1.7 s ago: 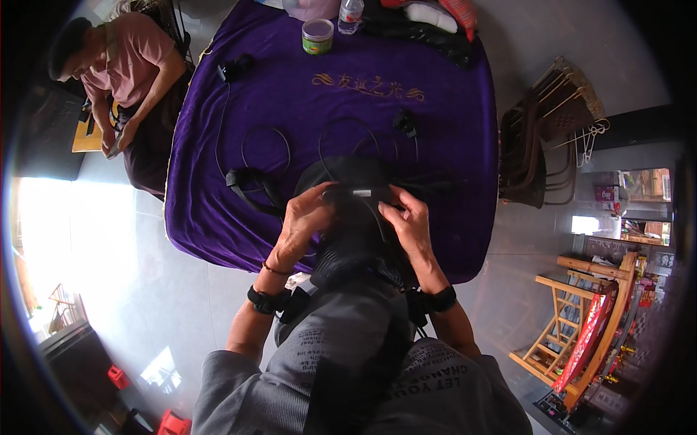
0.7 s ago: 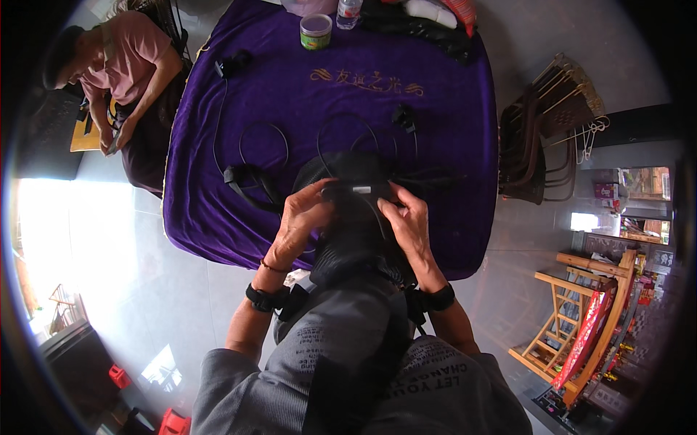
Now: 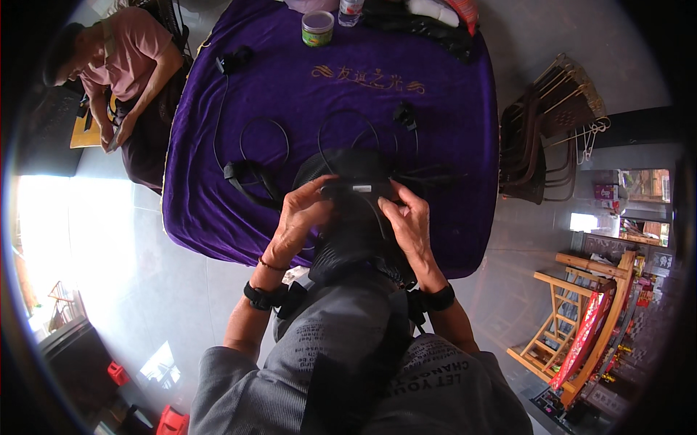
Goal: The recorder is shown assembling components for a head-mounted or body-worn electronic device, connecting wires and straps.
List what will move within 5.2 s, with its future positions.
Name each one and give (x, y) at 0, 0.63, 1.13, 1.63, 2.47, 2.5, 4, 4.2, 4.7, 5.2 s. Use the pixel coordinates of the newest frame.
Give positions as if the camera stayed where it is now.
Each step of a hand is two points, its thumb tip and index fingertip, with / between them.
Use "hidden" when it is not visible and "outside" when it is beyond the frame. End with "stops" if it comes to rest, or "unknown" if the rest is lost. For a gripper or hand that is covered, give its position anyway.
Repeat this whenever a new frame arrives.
black cap with mounted camera module: (353, 214) (349, 217) (348, 220) (349, 221) (352, 224) (352, 224) (346, 219) (346, 218) (348, 192) (345, 186)
left hand: (328, 201)/(335, 176) (332, 185)/(338, 183) (332, 189)/(343, 184) (344, 208)/(345, 183) (349, 212)/(349, 188) (349, 212)/(350, 189) (340, 198)/(337, 181) (336, 198)/(333, 181) (321, 203)/(327, 186) (330, 182)/(343, 167)
right hand: (380, 197)/(382, 180) (375, 202)/(376, 184) (372, 203)/(374, 185) (366, 210)/(380, 176) (375, 223)/(379, 215) (376, 223)/(379, 215) (358, 188)/(362, 168) (353, 193)/(355, 172) (369, 131)/(374, 123) (423, 154)/(429, 138)

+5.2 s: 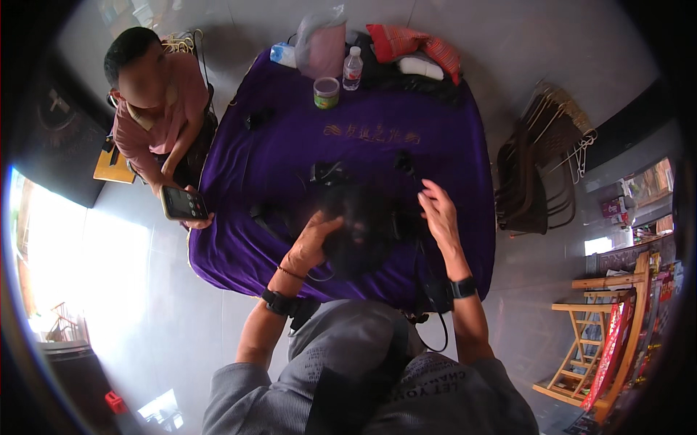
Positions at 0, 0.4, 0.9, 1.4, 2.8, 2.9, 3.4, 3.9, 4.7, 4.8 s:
black cap with mounted camera module: (354, 220) (354, 173) (334, 149) (335, 160) stops
black fabric pouch: (352, 217) (352, 217) (352, 217) (352, 217) (364, 221) (369, 223) (371, 226) (356, 222) (361, 236) (359, 237)
left hand: (342, 217)/(352, 205) (340, 149)/(349, 146) (313, 139)/(322, 137) (315, 189)/(315, 181) (363, 207)/(367, 200) (371, 209)/(370, 199) (382, 205)/(380, 200) (322, 203)/(319, 201) (333, 221)/(336, 211) (326, 219)/(331, 201)
right hand: (419, 192)/(424, 179) (468, 238)/(469, 230) (456, 261)/(457, 256) (455, 292)/(455, 291) (394, 198)/(392, 200) (391, 196)/(390, 199) (393, 215)/(400, 204) (390, 233)/(393, 229) (376, 268)/(379, 266) (377, 272)/(379, 271)

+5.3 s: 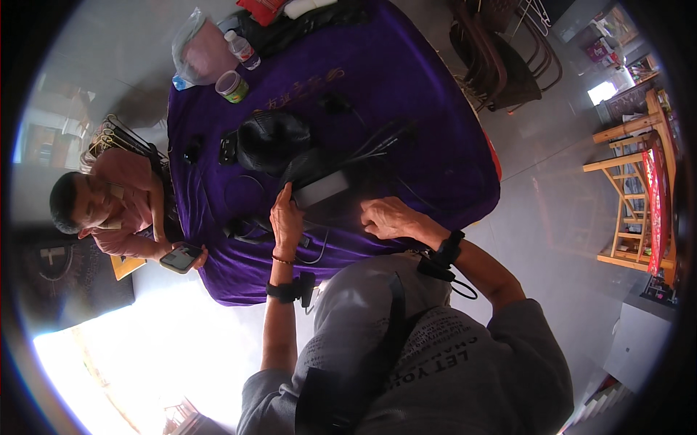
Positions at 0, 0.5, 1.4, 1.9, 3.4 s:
left hand: (291, 201)/(288, 181) (296, 193)/(293, 168) (310, 176)/(300, 150) stops
right hand: (370, 227)/(373, 226) (348, 194)/(343, 166) (358, 197)/(345, 165) stops

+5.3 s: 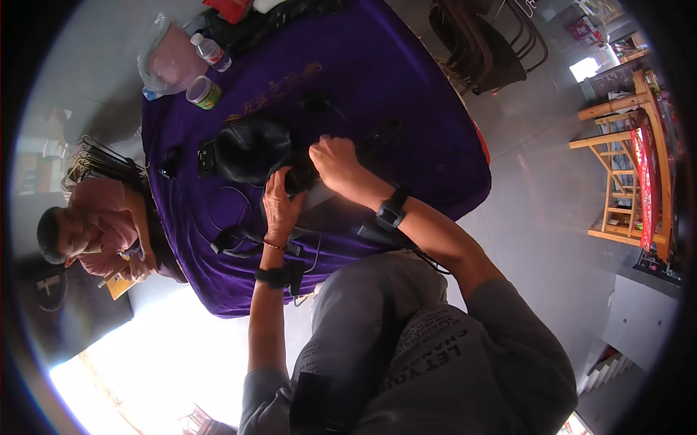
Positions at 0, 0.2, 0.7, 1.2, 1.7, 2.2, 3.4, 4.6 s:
bunch of black cables: (365, 141) (368, 142) (368, 142) (359, 147) (349, 153) (344, 153) (338, 155) (344, 141)
right hand: (322, 161)/(323, 161) (325, 160)/(326, 162) (321, 156)/(324, 160) (322, 149)/(331, 149) (370, 135)/(385, 136) (362, 127)/(367, 128) (347, 135)/(344, 126) (363, 118)/(367, 116)

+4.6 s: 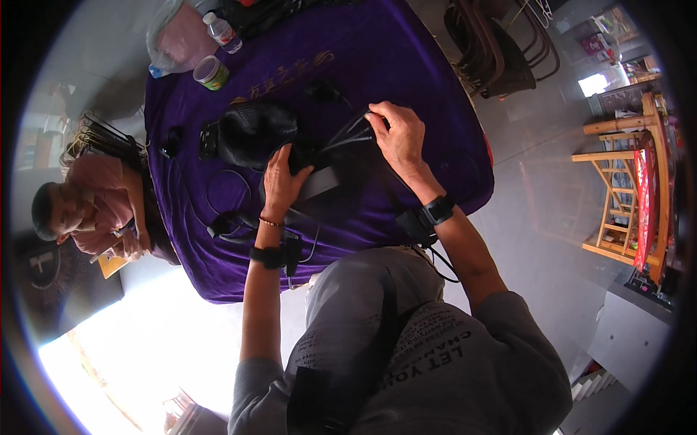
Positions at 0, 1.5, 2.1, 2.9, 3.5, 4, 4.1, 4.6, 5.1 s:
black electronics box: (305, 159) (288, 162) (301, 155) (302, 155) (298, 162) (308, 154) (311, 153) (307, 159) (308, 160)
bunch of black cables: (351, 133) hidden hidden hidden (371, 129) (381, 127) (383, 127) (392, 124) (391, 128)
left hand: (309, 164)/(289, 140) (288, 165)/(287, 161) (298, 164)/(298, 162) (299, 163)/(298, 165) (290, 177)/(282, 161) (320, 163)/(303, 137) (322, 164)/(304, 139) (321, 171)/(299, 148) (324, 169)/(301, 148)
right hand: (372, 111)/(376, 109) (314, 149)/(293, 139) (321, 153)/(302, 133) (322, 156)/(304, 132) (342, 123)/(331, 107) (337, 133)/(335, 132) (343, 135)/(340, 133) (335, 151)/(336, 150) (334, 151)/(338, 152)

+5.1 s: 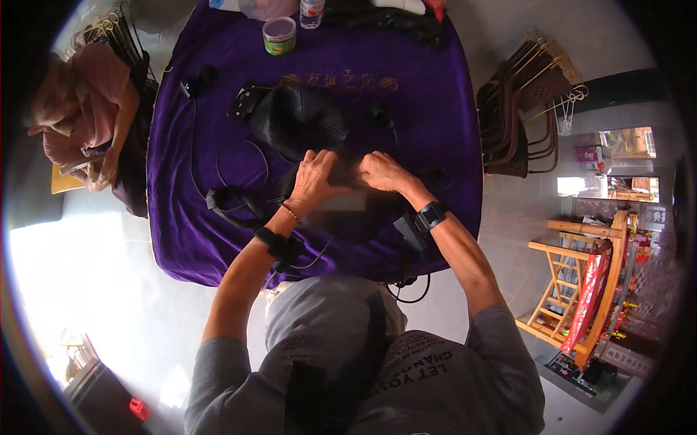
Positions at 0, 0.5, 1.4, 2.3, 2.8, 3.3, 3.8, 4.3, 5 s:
gray rectangular power bank: (342, 200) (342, 200) (342, 200) (342, 200) (342, 200) (342, 200) (342, 200) (333, 195) (364, 207)
bunch of black cables: (425, 177) (424, 177) (361, 162) (392, 168) stops
black fabric pouch: (348, 213) (348, 213) (348, 213) (348, 213) (348, 213) (348, 213) (321, 197) (323, 197) (331, 196)
left hand: (346, 186)/(334, 157) (345, 182)/(332, 155) (342, 171)/(323, 144) (289, 234)/(287, 226) (221, 252)/(212, 247) (288, 225)/(277, 211) (295, 207)/(288, 196) (291, 209)/(285, 203) (285, 203)/(282, 198)
right hand: (364, 174)/(365, 176) (363, 179)/(366, 174) (374, 147)/(375, 144) (404, 203)/(404, 200) (368, 231)/(370, 224) (299, 205)/(302, 198) (291, 194)/(291, 186) (352, 202)/(350, 179) (365, 221)/(381, 197)

